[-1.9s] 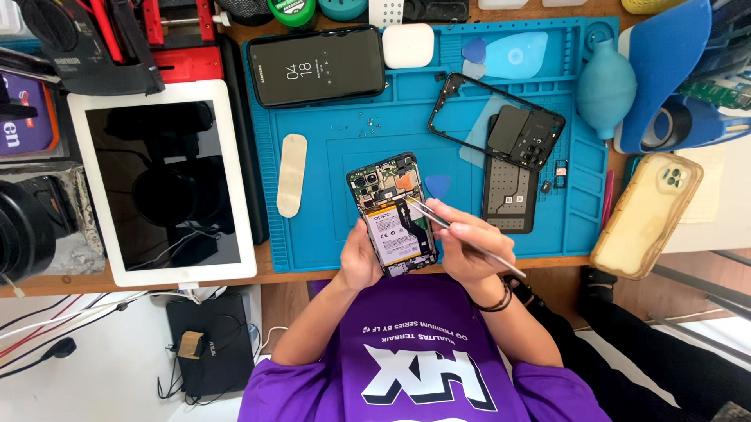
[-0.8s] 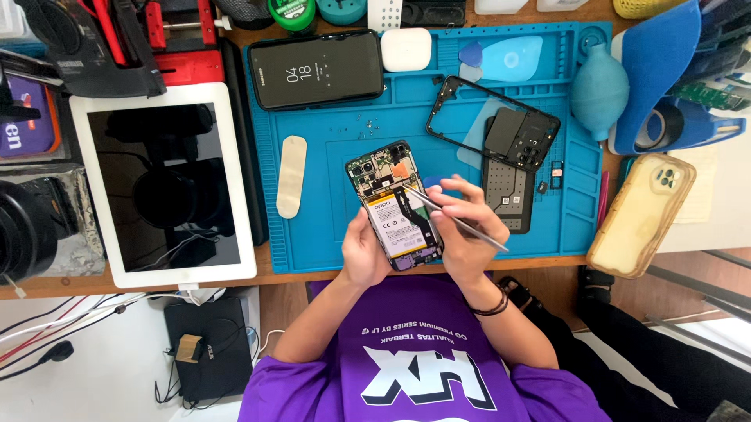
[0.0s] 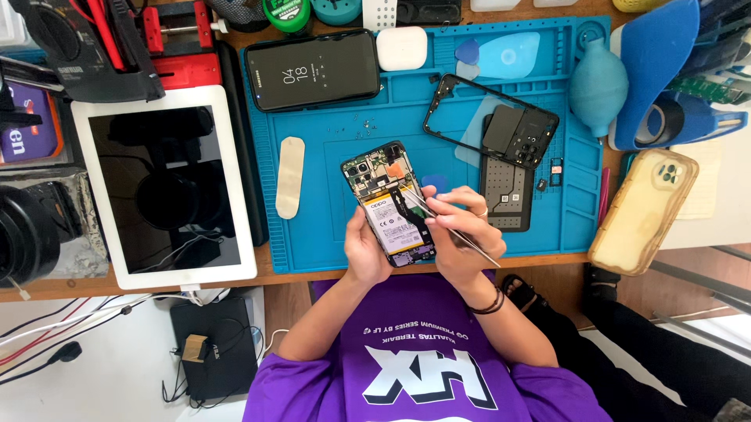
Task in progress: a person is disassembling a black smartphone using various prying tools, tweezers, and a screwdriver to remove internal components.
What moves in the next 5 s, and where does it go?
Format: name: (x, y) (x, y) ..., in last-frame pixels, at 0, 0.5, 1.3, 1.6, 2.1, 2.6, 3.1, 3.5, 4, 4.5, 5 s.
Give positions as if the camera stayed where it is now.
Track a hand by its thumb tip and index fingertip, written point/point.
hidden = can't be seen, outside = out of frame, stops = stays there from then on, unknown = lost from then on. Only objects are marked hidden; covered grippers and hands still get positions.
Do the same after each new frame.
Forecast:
opened black smartphone with exposed battery: (391, 204) (391, 204) (393, 206) (395, 209) (405, 224) (407, 226) (407, 222) (408, 223) (406, 219) stops
metal tweezers: (452, 230) (449, 231) (467, 202) (473, 201) (475, 221) (474, 214) (470, 207) stops
left hand: (361, 200)/(399, 177) (361, 208)/(396, 176) (363, 203)/(405, 185) (368, 202)/(412, 182) (379, 228)/(412, 195) (383, 228)/(418, 199) (381, 224)/(414, 197) (399, 227)/(415, 201) (403, 229)/(399, 193) (401, 219)/(409, 188) (407, 223)/(409, 186)
right hand: (422, 214)/(435, 222) (420, 215)/(430, 220) (441, 198)/(453, 191) (451, 197)/(465, 194) (441, 222)/(460, 223) (443, 216)/(460, 216) (445, 210)/(461, 205) (437, 211)/(455, 208) (439, 210)/(457, 209) stops

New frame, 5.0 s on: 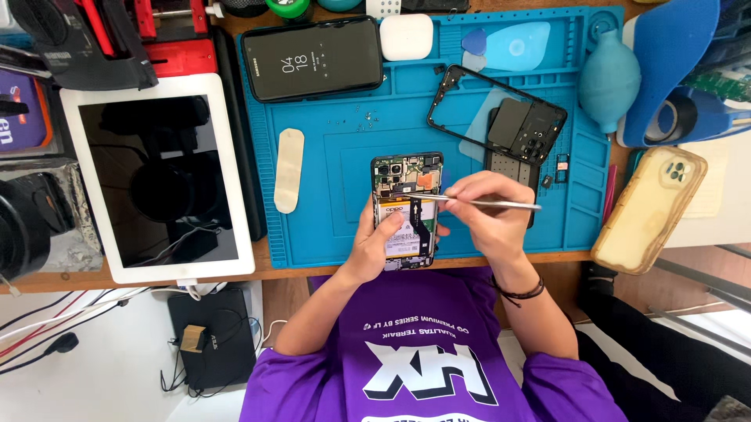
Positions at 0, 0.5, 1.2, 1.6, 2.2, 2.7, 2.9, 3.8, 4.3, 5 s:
opened black smartphone with exposed battery: (406, 211) (407, 212) (410, 214) (410, 214) (397, 213) (404, 222) (404, 223) (408, 229) stops
metal tweezers: (471, 202) (472, 208) (471, 201) (468, 195) (511, 195) (513, 203) (516, 198) (506, 191) (506, 183) (495, 173)
left hand: (408, 219)/(411, 181) (404, 220)/(411, 187) (406, 218)/(415, 184) (404, 219)/(413, 185) (356, 199)/(423, 195) (371, 207)/(426, 193) (370, 207)/(423, 192) (369, 216)/(434, 208) (366, 212)/(437, 214) (368, 207)/(438, 210)
right hand: (443, 202)/(461, 201) (442, 207)/(461, 208) (442, 202)/(459, 201) (444, 199)/(461, 196) (503, 194)/(499, 188) (493, 201)/(487, 194) (487, 196)/(483, 191) (478, 191)/(476, 187) (476, 183)/(475, 183) (475, 172)/(467, 167)

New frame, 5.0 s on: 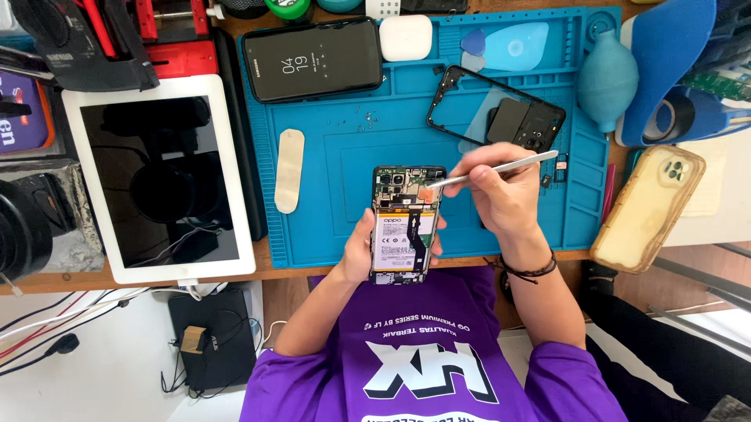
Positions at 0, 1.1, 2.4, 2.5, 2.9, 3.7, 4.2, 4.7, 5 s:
opened black smartphone with exposed battery: (406, 226) (393, 222) (387, 226) (388, 225) (389, 225) (394, 231) (396, 230) (408, 233) (409, 235)
metal tweezers: (492, 170) (469, 221) (493, 233) (493, 232) (492, 234) (551, 187) (526, 168) (480, 198) (480, 200)
left hand: (366, 204)/(435, 207) (360, 208)/(417, 187) (346, 208)/(386, 156) (346, 207)/(386, 156) (346, 207)/(388, 156) (353, 212)/(400, 168) (354, 210)/(402, 166) (370, 212)/(418, 172) (372, 212)/(421, 172)
right hand: (472, 169)/(464, 165) (445, 185)/(434, 181) (474, 233)/(455, 219) (472, 233)/(452, 218) (464, 234)/(446, 220) (560, 187)/(501, 176) (527, 170)/(498, 166) (448, 200)/(448, 193) (454, 201)/(453, 193)

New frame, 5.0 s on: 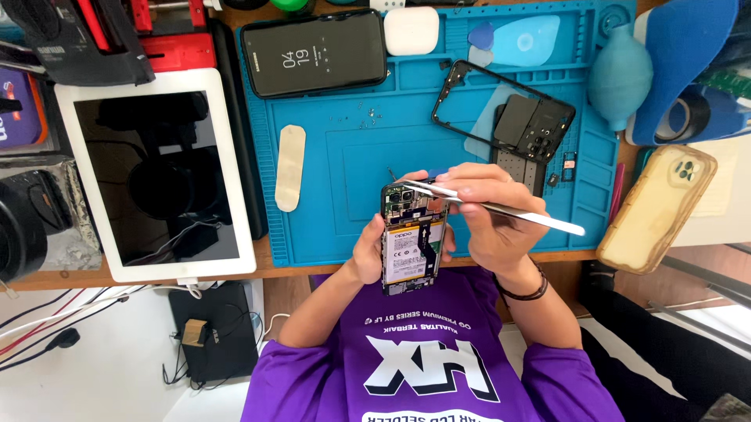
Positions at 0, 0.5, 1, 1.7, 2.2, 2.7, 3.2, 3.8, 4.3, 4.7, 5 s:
opened black smartphone with exposed battery: (413, 237) (420, 245) (418, 243) (416, 234) (410, 232) (383, 244) (353, 232) (392, 197) (391, 186) stops
metal tweezers: (489, 206) (533, 194) (532, 181) (532, 179) (534, 171) (451, 174) (446, 184) stops
precision screwdriver: hidden (391, 174) (391, 174) (391, 174) (391, 174) (391, 174) (427, 203) (475, 172) (461, 147) (462, 142) (453, 145)
left hand: (376, 213)/(426, 172) (371, 225)/(436, 175) (375, 221)/(425, 170) (379, 222)/(422, 166) (366, 211)/(415, 163) (343, 223)/(390, 190) (357, 221)/(345, 174) (412, 205)/(377, 145) (404, 201)/(403, 165) (408, 199)/(398, 161) (409, 201)/(398, 160)
right hand: (461, 205)/(461, 196) (559, 204)/(534, 199) (553, 187)/(531, 179) (547, 182)/(523, 171) (551, 163)/(540, 135) (454, 194)/(460, 134) (439, 217)/(444, 212) (484, 177)/(492, 168) (469, 151)/(473, 147) (469, 147)/(476, 143) (446, 148)/(466, 145)

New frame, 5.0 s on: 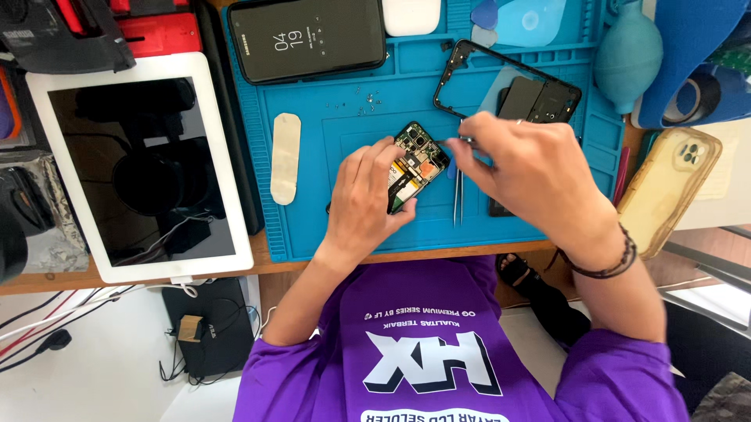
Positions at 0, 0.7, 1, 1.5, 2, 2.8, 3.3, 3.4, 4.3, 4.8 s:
precision screwdriver: (465, 141) (431, 141) (442, 141) (471, 96) (471, 73) (463, 145) (455, 148) (455, 148) (443, 155) (436, 159)
left hand: (411, 195)/(400, 153) (412, 197)/(401, 145) (411, 196)/(402, 139) (410, 112)/(413, 89) (411, 83)/(403, 90) (425, 194)/(389, 123) (427, 194)/(384, 119) (426, 194)/(380, 118) (416, 207)/(383, 125) (416, 210)/(387, 121)
right hand: (451, 141)/(473, 138) (470, 147)/(443, 139) (451, 160)/(432, 120) (468, 102)/(452, 82) (466, 80)/(449, 63) (452, 146)/(440, 124) (446, 147)/(435, 129) (446, 146)/(436, 128) (467, 142)/(418, 137) (452, 154)/(415, 137)

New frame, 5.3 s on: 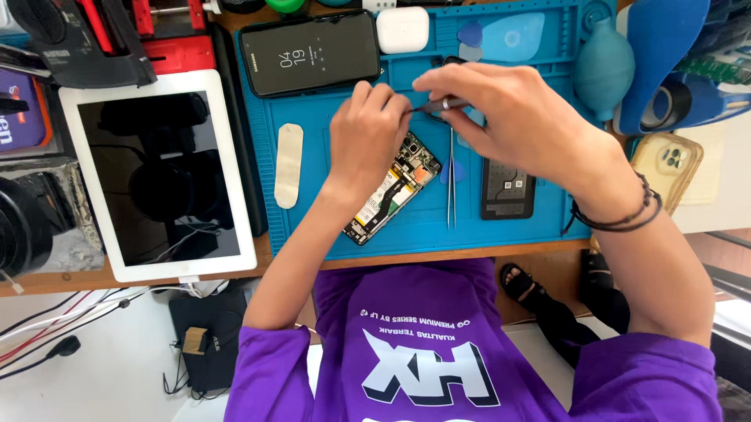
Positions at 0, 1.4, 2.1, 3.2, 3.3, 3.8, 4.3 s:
opened black smartphone with exposed battery: (386, 189) (385, 217) (402, 223) (402, 221) (403, 221) stops
metal tweezers: (452, 178) (478, 171) (475, 175) (475, 174) (473, 174) (487, 163) (489, 154)
precision screwdriver: (444, 104) (457, 149) stops
left hand: (405, 108)/(401, 110) (406, 215)/(391, 161) (405, 213)/(399, 152) (407, 211)/(404, 147) (410, 212)/(406, 148) (413, 222)/(415, 156) (416, 224)/(420, 159)
right hand: (446, 109)/(420, 87) (477, 180)/(474, 183) (445, 182)/(461, 178) (443, 176)/(452, 177) (443, 176)/(452, 176) (465, 164)/(475, 166) (463, 158)/(471, 160)

